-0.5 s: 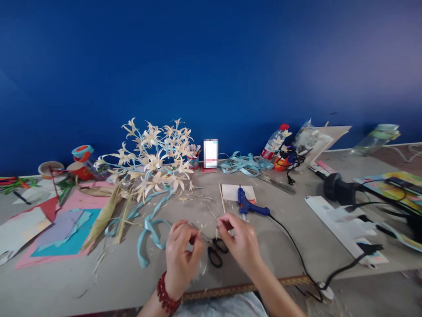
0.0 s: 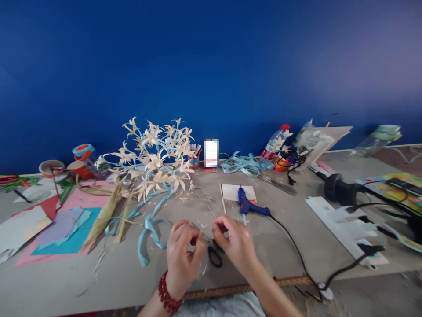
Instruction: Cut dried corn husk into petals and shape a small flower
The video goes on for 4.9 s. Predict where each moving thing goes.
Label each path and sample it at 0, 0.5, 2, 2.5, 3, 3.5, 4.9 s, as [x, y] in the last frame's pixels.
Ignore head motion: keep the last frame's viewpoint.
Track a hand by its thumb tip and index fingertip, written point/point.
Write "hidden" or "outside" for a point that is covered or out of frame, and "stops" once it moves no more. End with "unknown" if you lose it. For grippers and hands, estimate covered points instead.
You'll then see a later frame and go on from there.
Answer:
small corn husk petal: [201, 233] [200, 232] [207, 232] [205, 229] [202, 238] [184, 194] hidden
left hand: [197, 234]/[201, 242] [195, 235]/[200, 243] [203, 233]/[207, 241] [200, 233]/[206, 237] [203, 240]/[202, 244] [182, 196]/[182, 197] [162, 239]/[165, 238]
right hand: [217, 226]/[215, 229] [217, 226]/[215, 229] [213, 233]/[211, 237] [212, 233]/[208, 230] [209, 240]/[202, 242] [217, 240]/[212, 233] [221, 243]/[219, 248]

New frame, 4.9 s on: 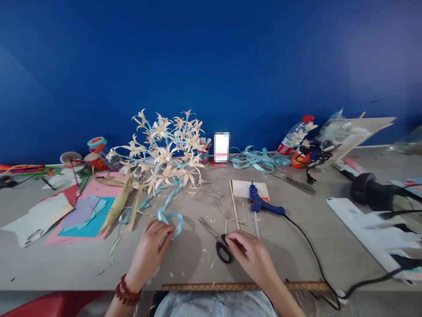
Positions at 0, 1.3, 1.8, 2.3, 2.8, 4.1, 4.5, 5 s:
dried corn husk strip: hidden [163, 218] [186, 230] [234, 228] [220, 231] [219, 237] [208, 229] [200, 226]
left hand: [171, 231]/[173, 230] [154, 227]/[160, 222] [187, 244]/[197, 243] [151, 230]/[153, 227] [210, 242]/[212, 242] [221, 244]/[216, 248] [208, 233]/[206, 239] [200, 228]/[199, 235]
right hand: [231, 240]/[228, 244] [250, 226]/[246, 226] [237, 218]/[233, 221] [237, 222]/[238, 225] [224, 225]/[228, 231] [218, 230]/[221, 236] [226, 245]/[227, 242] [229, 246]/[230, 244]

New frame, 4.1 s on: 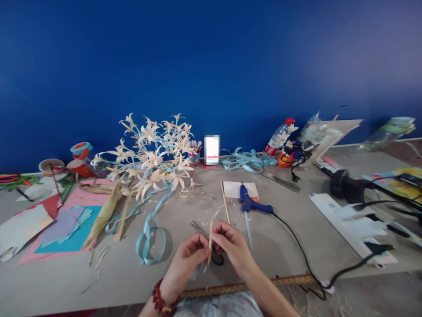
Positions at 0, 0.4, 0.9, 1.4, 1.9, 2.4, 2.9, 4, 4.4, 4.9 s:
black-handled scissors: [214, 249] [214, 245] [212, 241] [213, 255] [214, 257] [213, 258] [212, 258] [210, 254] stops
dried corn husk strip: [210, 240] [200, 233] [192, 230] [194, 232] [198, 236] [199, 236] [200, 237] stops
left hand: [212, 247]/[208, 251] [200, 236]/[198, 243] [192, 232]/[191, 239] [195, 233]/[194, 239] [199, 234]/[198, 241] [199, 234]/[198, 242] [199, 235]/[198, 243] [195, 233]/[195, 238] stops
right hand: [210, 233]/[213, 239] [218, 247]/[219, 244] [221, 248]/[222, 246] [212, 266]/[218, 266] [210, 262]/[220, 267] [209, 264]/[220, 268] [209, 263]/[221, 270] [209, 266]/[218, 267] [210, 265]/[217, 265] [213, 262]/[217, 262]

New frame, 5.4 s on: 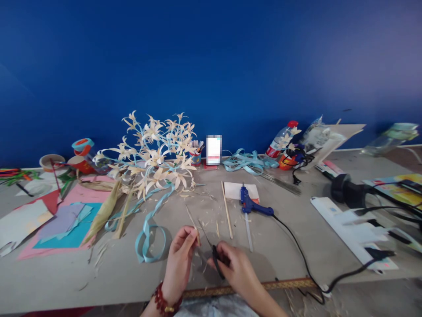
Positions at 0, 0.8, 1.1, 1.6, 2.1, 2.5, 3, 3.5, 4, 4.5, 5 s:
black-handled scissors: [213, 250] [213, 261] [215, 256] [214, 257] [213, 256] [214, 256] [218, 231] [221, 228] [211, 258] stops
left hand: [195, 231]/[196, 237] [194, 231]/[194, 237] [195, 230]/[192, 235] [197, 230]/[195, 237] [197, 230]/[194, 236] [196, 231]/[194, 236] [201, 236]/[199, 233] [205, 238]/[205, 244] [201, 232]/[200, 241] stops
right hand: [211, 259]/[219, 263] [211, 269]/[217, 274] [212, 268]/[223, 270] [211, 269]/[222, 269] [211, 267]/[223, 269] [210, 266]/[225, 269] [205, 243]/[213, 237] [209, 239]/[214, 234] [206, 268]/[216, 269] stops

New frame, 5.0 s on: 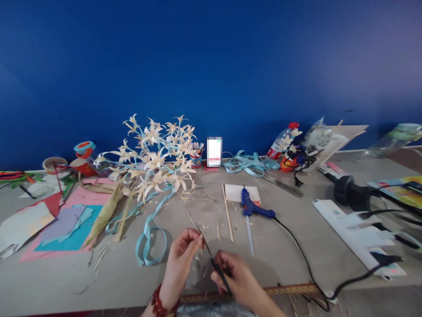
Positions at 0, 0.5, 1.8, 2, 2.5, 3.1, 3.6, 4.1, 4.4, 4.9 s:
black-handled scissors: [213, 262] [210, 256] [220, 236] [221, 235] [210, 262] [211, 261] [218, 250] [213, 258] [215, 269] [215, 269]
dried corn husk strip: [201, 240] [200, 241] [203, 246] [203, 244] [197, 238] [196, 237] [191, 235] [194, 240] [199, 239] [203, 238]
left hand: [201, 236]/[200, 244] [199, 234]/[198, 241] [202, 241]/[200, 243] [199, 239]/[198, 240] [196, 235]/[193, 235] [196, 236]/[194, 236] [191, 234]/[189, 229] [192, 236]/[191, 235] [196, 237]/[197, 236] [200, 243]/[202, 239]
right hand: [209, 272]/[220, 275] [208, 267]/[218, 268] [204, 251]/[212, 242] [206, 248]/[213, 243] [213, 279]/[215, 273] [206, 274]/[218, 273] [216, 257]/[225, 260] [223, 266]/[223, 254] [217, 254]/[215, 248] [208, 238]/[206, 243]

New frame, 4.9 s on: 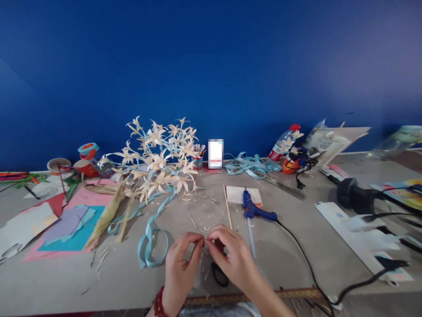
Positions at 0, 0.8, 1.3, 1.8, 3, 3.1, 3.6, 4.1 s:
left hand: [202, 244]/[203, 240] [197, 242]/[201, 237] [193, 239]/[200, 244] [200, 243]/[203, 252] [198, 243]/[204, 240] [198, 243]/[204, 241] [197, 245]/[202, 249] [201, 245]/[206, 250]
right hand: [210, 240]/[208, 244] [212, 240]/[212, 245] [220, 242]/[215, 244] [217, 249]/[210, 244] [211, 240]/[209, 244] [211, 239]/[209, 244] [222, 230]/[218, 232] [212, 241]/[210, 246]

